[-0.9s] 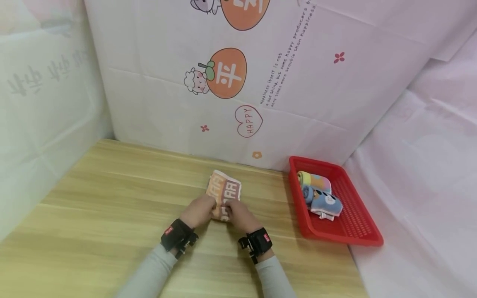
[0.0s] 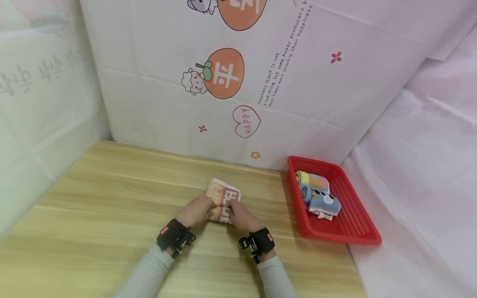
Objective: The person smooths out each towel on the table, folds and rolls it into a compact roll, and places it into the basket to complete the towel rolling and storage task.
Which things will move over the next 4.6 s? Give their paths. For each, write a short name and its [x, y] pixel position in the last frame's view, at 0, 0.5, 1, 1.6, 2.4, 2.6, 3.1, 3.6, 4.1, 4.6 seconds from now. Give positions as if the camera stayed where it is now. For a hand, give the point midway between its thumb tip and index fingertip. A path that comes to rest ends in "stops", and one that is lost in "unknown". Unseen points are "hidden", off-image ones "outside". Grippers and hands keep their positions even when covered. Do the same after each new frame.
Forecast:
orange and mauve lettered towel: [222, 199] [221, 198] [220, 207] [220, 213] [221, 209] [220, 210] [225, 209] [288, 207] [330, 203] [323, 213]
left hand: [218, 213] [220, 204] [222, 205] [223, 211] [222, 210] [221, 212] [230, 214] [292, 210] [315, 220] [315, 221]
right hand: [230, 209] [229, 211] [230, 205] [226, 210] [223, 210] [224, 212] [234, 216] [295, 214] [341, 210] [332, 213]

